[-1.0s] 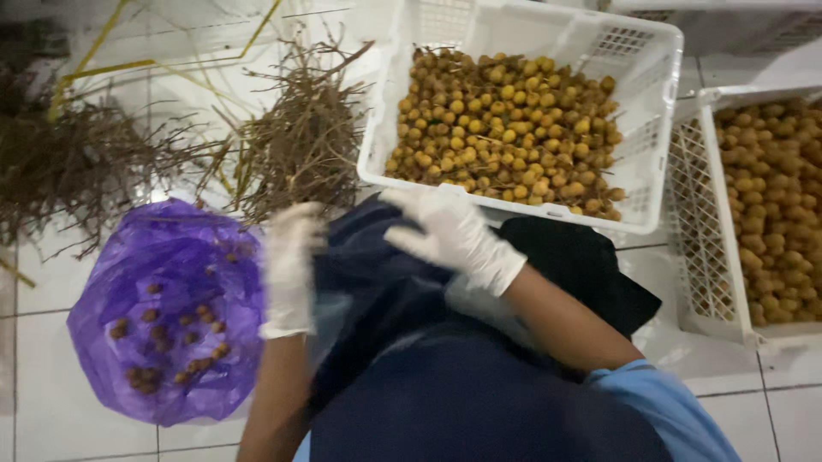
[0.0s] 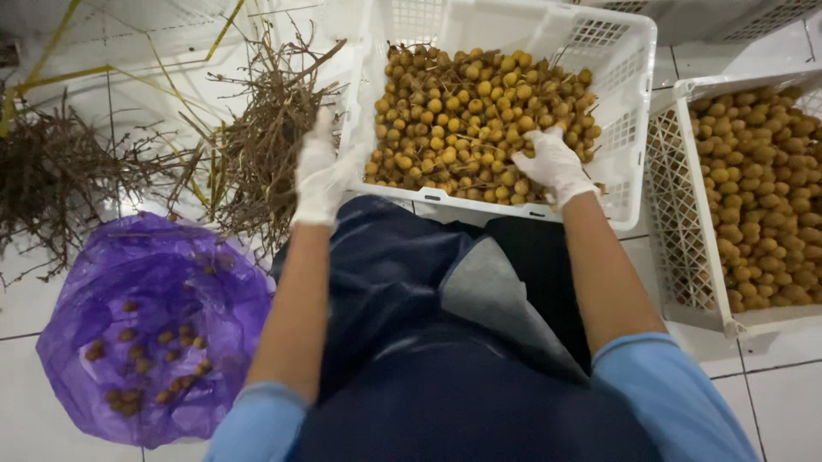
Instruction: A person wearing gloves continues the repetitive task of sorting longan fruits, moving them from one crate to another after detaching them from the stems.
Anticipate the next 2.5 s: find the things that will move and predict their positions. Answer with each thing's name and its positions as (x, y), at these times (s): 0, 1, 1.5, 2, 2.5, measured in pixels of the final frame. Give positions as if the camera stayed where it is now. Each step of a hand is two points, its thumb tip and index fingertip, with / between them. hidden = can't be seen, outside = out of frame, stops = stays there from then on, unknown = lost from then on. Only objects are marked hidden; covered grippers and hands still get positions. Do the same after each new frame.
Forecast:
handful of longan fruits: hidden hidden (460, 171) (484, 145) (473, 162)
left hand: (365, 151)/(327, 115) (369, 192)/(350, 170) (366, 189)/(346, 169) (491, 179)/(475, 150) (479, 195)/(454, 157)
right hand: (511, 164)/(524, 143) (419, 209)/(410, 181) (440, 176)/(438, 167) (507, 124)/(485, 118) (499, 145)/(469, 140)

